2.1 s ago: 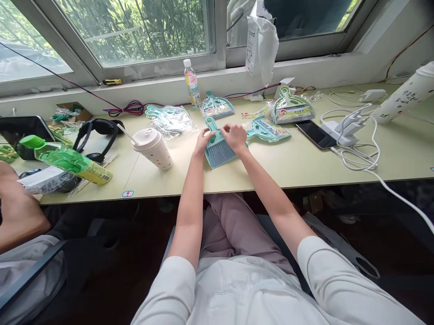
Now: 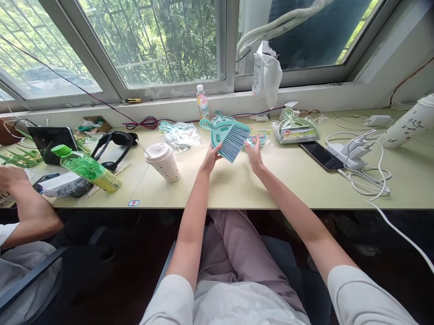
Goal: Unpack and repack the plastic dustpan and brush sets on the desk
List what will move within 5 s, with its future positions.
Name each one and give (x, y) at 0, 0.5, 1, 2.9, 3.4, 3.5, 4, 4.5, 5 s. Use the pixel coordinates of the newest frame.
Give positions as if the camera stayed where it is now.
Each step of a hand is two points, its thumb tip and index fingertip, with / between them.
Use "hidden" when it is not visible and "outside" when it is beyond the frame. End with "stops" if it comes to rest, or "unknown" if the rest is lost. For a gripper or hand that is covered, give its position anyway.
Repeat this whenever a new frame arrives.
teal plastic dustpan: (228, 136) (241, 142) (242, 140) (225, 140) (237, 146) (240, 142) (240, 147) stops
teal brush with blue bristles: (230, 138) (242, 143) (244, 141) (228, 138) (239, 146) (241, 141) (240, 147) stops
colorful paper label: hidden hidden hidden hidden (265, 136) (250, 155) (250, 155) (247, 152) (246, 151)
clear plastic bag: (182, 136) (182, 136) (208, 148) (201, 148) stops
left hand: (223, 144)/(222, 140) (208, 146)/(209, 140) (195, 153)/(202, 156) (224, 147)/(221, 139) (235, 147)/(234, 142) (236, 146)/(234, 140) (241, 159)/(237, 144) (239, 154)/(235, 140) (238, 154)/(233, 140)
right hand: (247, 143)/(249, 134) (246, 147)/(249, 144) (246, 144)/(251, 142) unknown

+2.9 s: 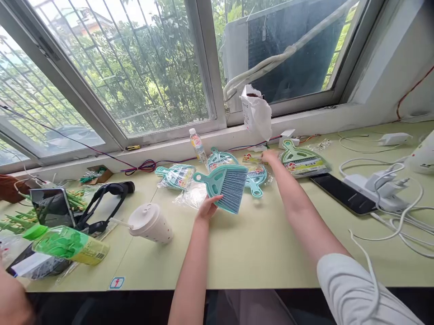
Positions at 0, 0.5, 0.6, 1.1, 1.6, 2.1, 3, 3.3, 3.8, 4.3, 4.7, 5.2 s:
teal plastic dustpan: (224, 187) (238, 193) (241, 189) (242, 196) (242, 194) (241, 195) (244, 195) (245, 198) (241, 200) (244, 194) (243, 192) (248, 188)
teal brush with blue bristles: (227, 187) (240, 194) (241, 189) (242, 196) (242, 194) (241, 195) (244, 195) (245, 198) (241, 200) (244, 194) (243, 192) (248, 188)
colorful paper label: hidden (270, 185) (257, 208) (255, 206) (252, 201) (250, 202) (252, 200) (253, 204) (247, 205) (250, 201) (250, 199) (254, 195)
clear plastic bag: (192, 196) (192, 196) (192, 196) (192, 196) (192, 196) (192, 196) (205, 196) (206, 197) (203, 193) (222, 178) (226, 176) (236, 179)
left hand: (224, 197)/(220, 185) (236, 196)/(235, 187) (237, 197)/(235, 185) (245, 213)/(238, 190) (242, 208)/(236, 187) (240, 208)/(233, 187) (213, 201)/(212, 196) (212, 203)/(214, 201) (203, 195)/(202, 186) (217, 192)/(204, 186) (216, 187)/(219, 181) (232, 192)/(235, 184)

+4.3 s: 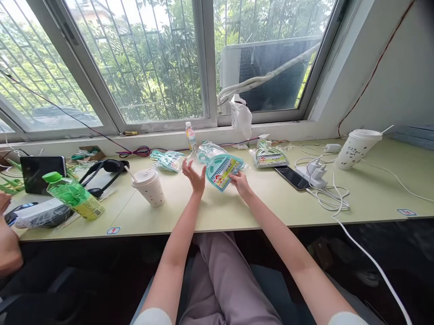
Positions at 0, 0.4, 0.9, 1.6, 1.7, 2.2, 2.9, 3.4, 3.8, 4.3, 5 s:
teal plastic dustpan: (222, 169) (221, 166) (225, 164) (225, 164) (227, 163) (227, 161) (234, 156) (233, 156) (231, 157) stops
teal brush with blue bristles: (222, 169) (221, 166) (225, 164) (225, 165) (227, 165) (227, 163) (235, 157) (234, 157) (232, 158) stops
colorful paper label: (226, 173) (226, 171) (229, 169) (229, 173) (231, 174) (231, 169) (237, 164) (237, 163) (235, 164) stops
clear plastic bag: (207, 154) (210, 154) (217, 154) (223, 160) (225, 160) (227, 160) (234, 156) stops
left hand: (202, 165)/(193, 161) (202, 162)/(205, 160) (213, 164)/(217, 162) (224, 173)/(216, 161) (224, 174)/(217, 162) (224, 174)/(219, 163) (228, 170)/(231, 167) (228, 171)/(232, 166) (224, 168)/(226, 164) (224, 168)/(223, 164) (226, 170)/(222, 163)
right hand: (227, 174)/(230, 170) (228, 172)/(231, 168) (230, 170)/(233, 168) (234, 168)/(234, 169) (237, 166)/(236, 168) (240, 161)/(234, 165) (239, 164)/(241, 162) (238, 164)/(239, 160) (238, 164)/(239, 161) stops

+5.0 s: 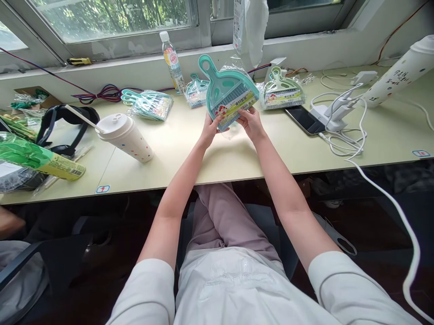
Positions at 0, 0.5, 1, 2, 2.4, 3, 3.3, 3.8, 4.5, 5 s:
teal plastic dustpan: (230, 95) (232, 97) (232, 101) (210, 104) (222, 112) (228, 102) (223, 106) (190, 103) (152, 99) (150, 101)
teal brush with blue bristles: (231, 97) (233, 99) (232, 102) (210, 104) (222, 112) (228, 105) (223, 108) (191, 104) (153, 99) (152, 101)
colorful paper label: (235, 107) (238, 108) (237, 110) (215, 115) (224, 121) (230, 116) (224, 120) (195, 112) (161, 103) (160, 105)
clear plastic bag: (232, 94) (234, 95) (234, 99) (212, 105) (222, 113) (229, 106) (223, 109) (192, 105) (155, 100) (153, 102)
teal plastic dustpan: hidden hidden hidden (236, 106) (236, 106) (236, 106) (236, 106) (236, 106) (235, 91) (240, 90)
colorful paper label: hidden hidden hidden hidden hidden hidden hidden (235, 105) (233, 98) (237, 95)
left hand: (224, 113)/(218, 104) (228, 118)/(222, 108) (229, 116)/(222, 108) (202, 119)/(204, 118) (212, 124)/(214, 120) (222, 118)/(204, 99) (210, 113)/(202, 108) unknown
right hand: (236, 106)/(240, 103) (236, 113)/(240, 106) (237, 111)/(242, 107) (236, 111)/(234, 113) (239, 112)/(243, 109) (246, 114)/(249, 108) (240, 115)/(244, 109) (236, 108)/(239, 106) (229, 124)/(224, 118) (239, 112)/(234, 108)

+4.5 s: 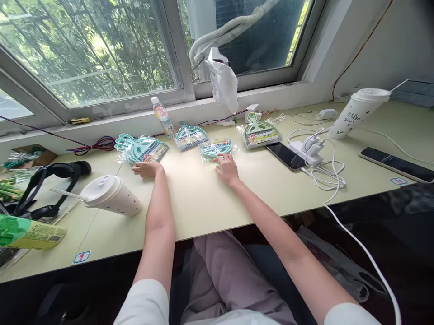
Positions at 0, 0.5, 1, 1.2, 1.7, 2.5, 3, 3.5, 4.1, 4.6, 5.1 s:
teal plastic dustpan: (218, 149) (221, 152) (224, 174) (225, 180) (233, 202) (200, 156) (187, 154) (205, 157) (202, 163) (200, 187) (225, 155)
teal brush with blue bristles: (218, 148) (220, 149) (220, 163) (223, 169) (231, 189) (204, 150) (192, 150) (208, 151) (205, 157) (208, 174) (230, 147)
colorful paper label: (219, 147) (220, 149) (215, 167) (213, 176) (224, 200) (212, 164) (285, 161) stops
clear plastic bag: (218, 150) (220, 151) (220, 165) (223, 171) (230, 191) (202, 150) (190, 149) (205, 146) (201, 154) (200, 174) (149, 165)
left hand: (147, 163)/(140, 163) (177, 153)/(172, 146) (189, 159)/(203, 162) (201, 164)/(206, 161) (216, 180)/(218, 180) (199, 161)/(193, 157) (187, 158)/(181, 154) (204, 163)/(197, 151) (178, 155)/(186, 155) (185, 154)/(180, 154) (152, 166)/(141, 161)
right hand: (218, 167)/(214, 161) (227, 157)/(221, 153) (245, 148)/(249, 147) (252, 151)/(254, 150) (241, 150)/(236, 151) (219, 159)/(217, 162) (229, 153)/(227, 157) (219, 157)/(223, 158) (216, 162)/(218, 159) (219, 168)/(215, 164) (242, 153)/(244, 152)

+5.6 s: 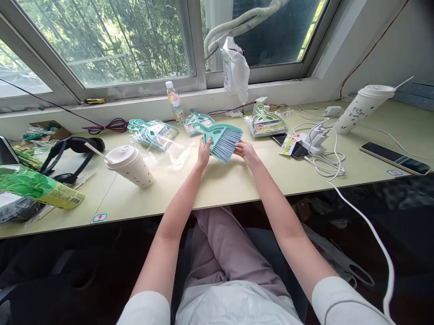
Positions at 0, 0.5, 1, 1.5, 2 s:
teal plastic dustpan: (222, 141) (222, 141) (210, 144) (217, 158) (224, 156)
teal brush with blue bristles: (224, 142) (224, 145) (248, 142) (254, 156) (256, 150)
left hand: (207, 136)/(208, 134) (220, 142)/(216, 133) (193, 138)/(199, 143) (202, 147)/(201, 152) (211, 152)/(210, 158)
right hand: (235, 145)/(234, 140) (222, 142)/(224, 138) (251, 129)/(249, 132) (245, 151)/(244, 150) (245, 145)/(249, 145)

